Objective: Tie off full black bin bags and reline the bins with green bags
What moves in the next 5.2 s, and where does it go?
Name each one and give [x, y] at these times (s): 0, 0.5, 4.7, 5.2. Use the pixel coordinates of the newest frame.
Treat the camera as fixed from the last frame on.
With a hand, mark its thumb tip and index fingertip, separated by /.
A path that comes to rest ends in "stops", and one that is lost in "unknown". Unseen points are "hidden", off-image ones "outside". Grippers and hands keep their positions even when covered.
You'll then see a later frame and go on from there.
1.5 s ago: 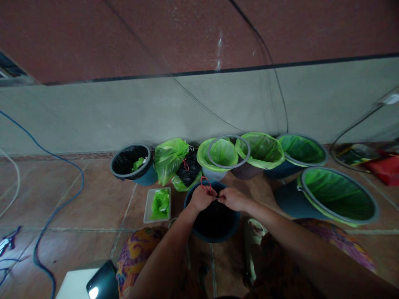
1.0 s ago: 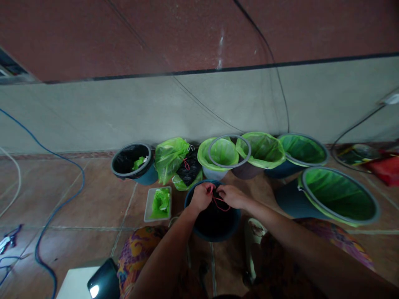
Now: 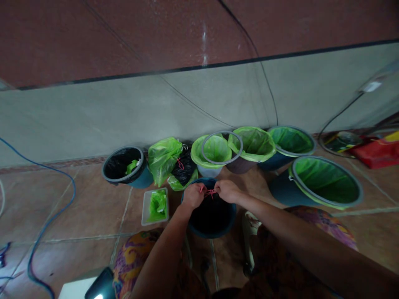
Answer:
black bin bag with red drawstring: [210, 212] [211, 209] [155, 180] [155, 180]
left hand: [204, 191]/[207, 194] [203, 209]/[202, 187] [151, 188]/[149, 185] [168, 213]/[156, 210]
right hand: [220, 190]/[217, 193] [223, 191]/[217, 185] [163, 186]/[164, 186] [149, 179]/[151, 183]

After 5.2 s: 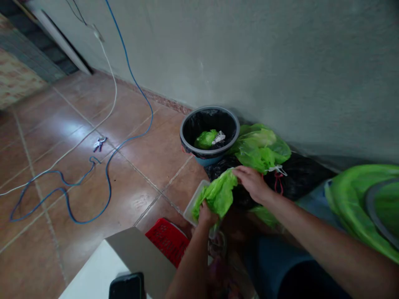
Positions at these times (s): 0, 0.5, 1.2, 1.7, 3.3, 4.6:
green bin bag: [217, 195] [353, 219] hidden hidden hidden hidden
left hand: [218, 218]/[204, 199] [215, 208]/[209, 199] unknown
right hand: [232, 172]/[230, 177] outside unknown

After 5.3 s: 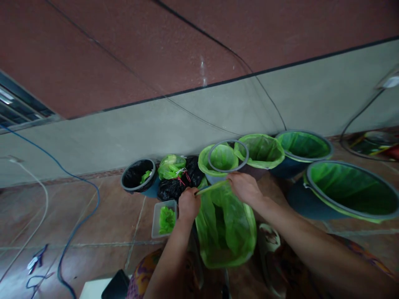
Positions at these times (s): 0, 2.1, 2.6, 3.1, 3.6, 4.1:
green bin bag: [224, 226] [221, 213] [223, 217] [221, 214] [218, 218] [221, 220]
left hand: [198, 195]/[200, 195] [195, 197]/[195, 201] [202, 198]/[204, 199] [184, 201]/[186, 200] [185, 198]/[187, 198] [195, 195]/[196, 197]
right hand: [231, 181]/[229, 184] [230, 192]/[225, 182] [213, 194]/[210, 197] [221, 186]/[222, 190] [223, 201]/[216, 186] [207, 204]/[208, 196]

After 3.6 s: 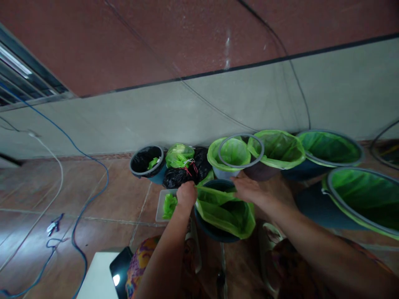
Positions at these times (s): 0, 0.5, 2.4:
left hand: [192, 188]/[194, 188] [203, 186]/[203, 188] [195, 210]/[193, 198]
right hand: [232, 195]/[226, 180] [215, 197]/[216, 188] [237, 190]/[231, 189]

